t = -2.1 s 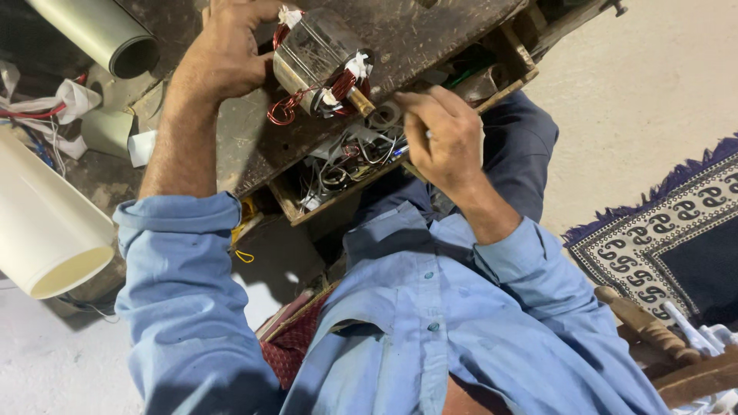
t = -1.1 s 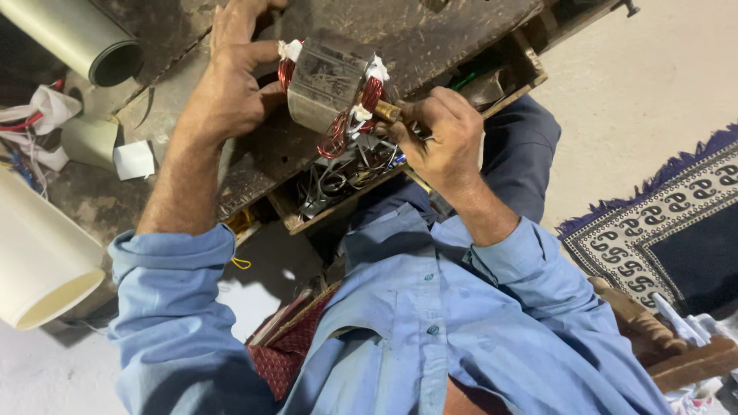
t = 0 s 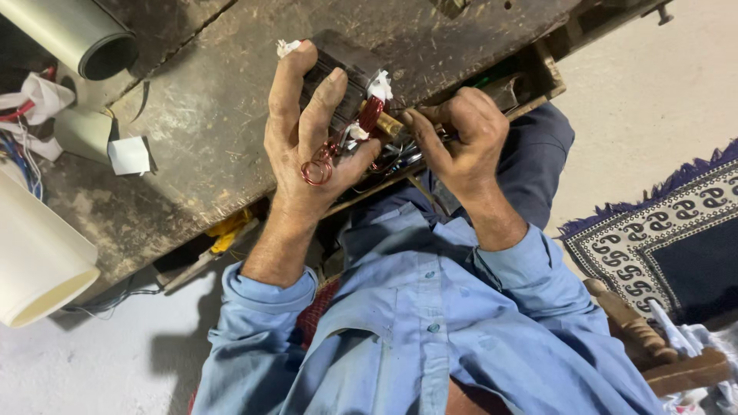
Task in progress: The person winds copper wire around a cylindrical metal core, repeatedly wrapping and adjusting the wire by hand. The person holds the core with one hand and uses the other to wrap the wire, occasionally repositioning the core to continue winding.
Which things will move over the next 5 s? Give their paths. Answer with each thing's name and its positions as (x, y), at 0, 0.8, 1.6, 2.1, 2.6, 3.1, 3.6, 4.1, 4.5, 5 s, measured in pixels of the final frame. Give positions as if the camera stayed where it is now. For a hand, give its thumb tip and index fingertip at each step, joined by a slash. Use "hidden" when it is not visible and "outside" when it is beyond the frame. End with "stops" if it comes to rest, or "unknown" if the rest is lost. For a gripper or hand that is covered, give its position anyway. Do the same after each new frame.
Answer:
metal stator core with copper coils: (337, 88) (456, 105) (465, 151) (465, 174) (467, 161) (408, 81) (350, 66) (339, 80) (342, 69) (339, 60)
left hand: (380, 138)/(338, 74) (440, 175)/(444, 167) (453, 198)/(449, 216) (450, 215)/(441, 230) (454, 210)/(445, 221) (415, 140)/(333, 87) (385, 134)/(381, 44) (389, 125)/(335, 29) (386, 117)/(330, 32) (398, 144)/(346, 122)
right hand: (409, 114)/(433, 119) (468, 129)/(485, 104) (482, 141)/(500, 119) (471, 144)/(486, 139) (467, 150)/(497, 130) (458, 114)/(497, 99) (406, 111)/(440, 113) (434, 112)/(459, 139) (427, 176)/(445, 198) (447, 197)/(454, 187)

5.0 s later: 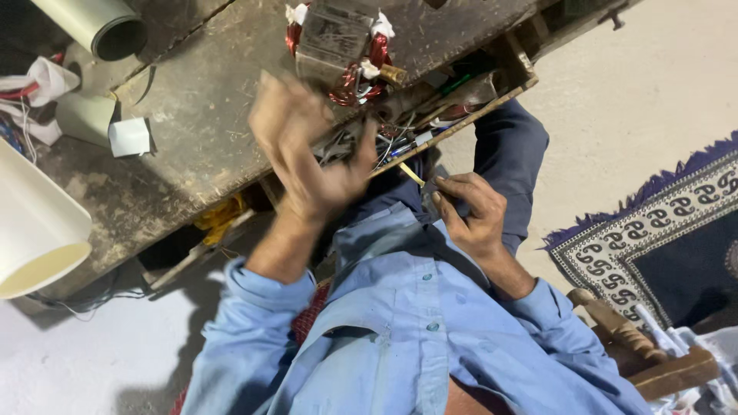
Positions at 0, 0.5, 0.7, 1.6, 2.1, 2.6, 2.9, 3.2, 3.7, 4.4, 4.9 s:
metal stator core with copper coils: (334, 44) (334, 44) (334, 44) (334, 44) (334, 44) (338, 48) (340, 55) (342, 54) (342, 54) (351, 51) (354, 51)
thin winding wire strand: hidden (488, 194) (478, 165) (368, 121) (370, 121) (404, 103) (398, 108) (380, 111) hidden hidden hidden
left hand: (390, 134)/(343, 102) (441, 180)/(431, 169) (432, 175)/(419, 173) (329, 116)/(352, 122) (297, 103)/(292, 88) (305, 30)/outside (313, 21)/(327, 31) (304, 10)/(325, 6) (280, 36)/(284, 10) (298, 47)/(305, 18) (286, 41)/outside
right hand: (435, 194)/(442, 182) (517, 203)/(534, 200) (524, 162)/(546, 145) (406, 135)/(405, 118) (421, 127)/(428, 119) (421, 111)/(428, 108) (409, 117)/(418, 115) (396, 120)/(412, 114) (402, 104)/(410, 68) (400, 95)/(410, 58) (396, 100)/(409, 54)

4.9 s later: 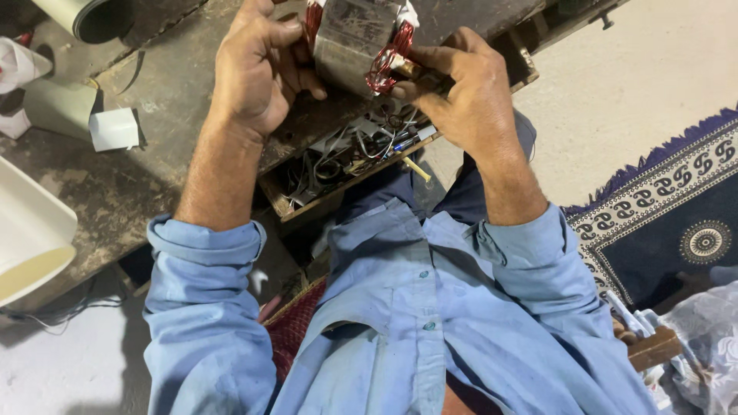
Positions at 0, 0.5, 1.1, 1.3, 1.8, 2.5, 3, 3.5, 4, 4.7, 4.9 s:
metal stator core with copper coils: (355, 41) (347, 41) (355, 55) (345, 48) (331, 37) (308, 48) (329, 66) (342, 71) (345, 80) (384, 23) (387, 34)
left hand: (283, 29)/outside (275, 30)/(271, 7) (274, 46)/(275, 50) (277, 53)/(272, 51) (279, 63)/(278, 14) (288, 59)/(274, 11) (305, 67)/(307, 31) (303, 75)/(312, 36) (318, 85)/(316, 53) (353, 133)/(353, 21) (340, 116)/(379, 8)
right hand: (395, 94)/(409, 47) (396, 86)/(382, 56) (414, 94)/(380, 62) (404, 92)/(379, 66) (395, 119)/(404, 76) (427, 78)/(418, 58) (440, 119)/(460, 123) (374, 122)/(406, 75) (377, 132)/(409, 99) (379, 107)/(407, 104) (365, 114)/(408, 114)

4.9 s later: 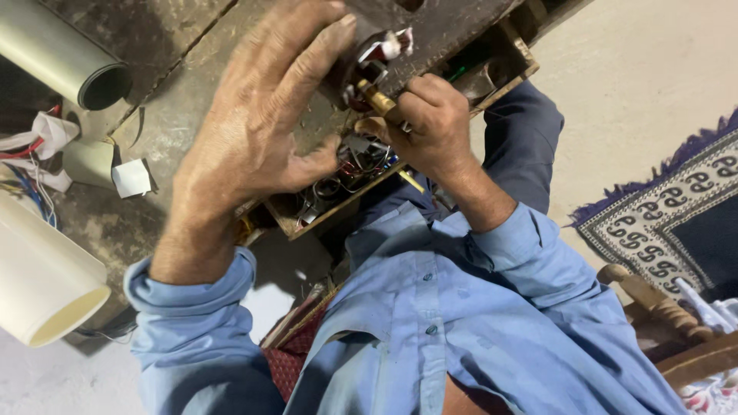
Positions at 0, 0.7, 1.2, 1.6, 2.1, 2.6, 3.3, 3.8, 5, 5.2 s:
metal stator core with copper coils: (360, 52) (325, 87) (324, 92) (315, 79) (315, 79) (315, 79) (315, 79) (319, 79) (324, 78) (326, 78)
thin winding wire strand: hidden hidden hidden hidden (454, 198) (362, 151) (360, 146) hidden (478, 148) (480, 147)
left hand: (327, 137)/(339, 34) (362, 133)/(328, 103) (358, 117)/(327, 87) (384, 163)/(333, 143) (440, 200)/(428, 185) (330, 160)/(341, 169) (255, 129)/(250, 116) (304, 84)/(292, 54) (263, 36)/(284, 37) (261, 38)/(277, 30)
right hand: (362, 125)/(405, 120) (397, 128)/(423, 155) (442, 203)/(458, 221) (468, 202)/(474, 200) (492, 188)/(504, 185) (381, 144)/(377, 135) (389, 155)/(394, 146) (381, 150)/(393, 143) (375, 134)/(391, 128) (384, 125)/(414, 106)

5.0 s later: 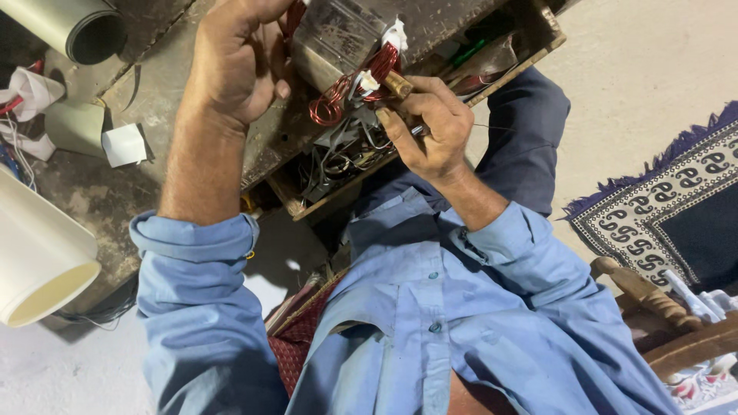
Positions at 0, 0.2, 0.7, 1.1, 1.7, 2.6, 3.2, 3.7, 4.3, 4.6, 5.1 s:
metal stator core with copper coils: (340, 44) (342, 44) (342, 43) (344, 45) (332, 37) (326, 45) (328, 47) (325, 50) (319, 47) (328, 49) (429, 7)
thin winding wire strand: (494, 128) (496, 126) hidden hidden hidden hidden hidden (514, 112) (530, 105) (538, 101) (552, 94)
left hand: outside/(294, 1) outside (281, 16)/outside (283, 17)/(273, 8) (300, 38)/(299, 17) (307, 48)/outside (319, 46)/(315, 15) (308, 54)/(291, 11) (301, 55)/(274, 25) (278, 92)/(266, 54) (369, 81)/(336, 50)
right hand: (386, 111)/(403, 106) (396, 102)/(429, 82) (393, 82)/(382, 75) (401, 78)/(371, 79) (412, 95)/(414, 56) (412, 81)/(431, 70) (428, 84)/(426, 71) (406, 84)/(395, 55) (382, 118)/(398, 52) (374, 109)/(389, 24) (474, 51)/outside

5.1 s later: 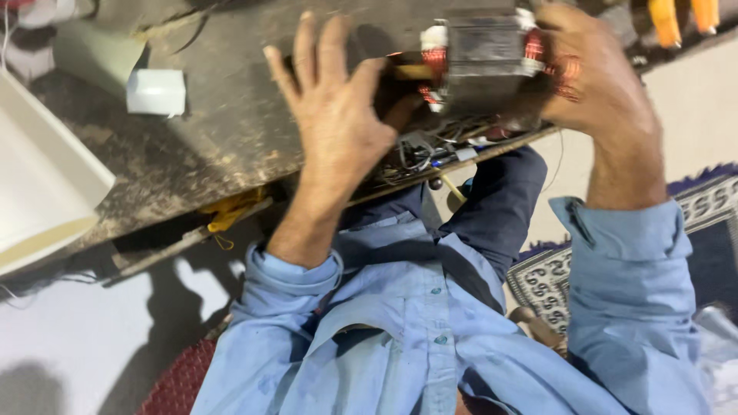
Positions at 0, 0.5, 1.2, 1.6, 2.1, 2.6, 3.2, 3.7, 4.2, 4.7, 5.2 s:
metal stator core with copper coils: (482, 60) (551, 51) (566, 37) (538, 45) (465, 70) (414, 71) (397, 77) (402, 73) (433, 81) (438, 90) (443, 73)
thin winding wire strand: (559, 161) (539, 157) (542, 153) (541, 155) hidden hidden hidden hidden hidden hidden hidden
left hand: (401, 105)/(380, 68) (438, 77)/(440, 50) (450, 54)/(469, 17) (438, 70)/(452, 33) (398, 114)/(424, 26) (410, 140)/(388, 17) (389, 140)/(350, 11) (408, 122)/(376, 59) (444, 116)/(440, 19) (468, 132)/(448, 55) (470, 112)/(461, 30)
right hand: (503, 108)/(514, 40) (542, 77)/(551, 41) (552, 73)/(586, 26) (548, 92)/(559, 76) (465, 125)/(501, 120) (472, 110)/(492, 134) (453, 124)/(474, 150) (457, 130)/(471, 152) (450, 140)/(471, 168) (461, 201)/(480, 225) (494, 262)/(499, 258)

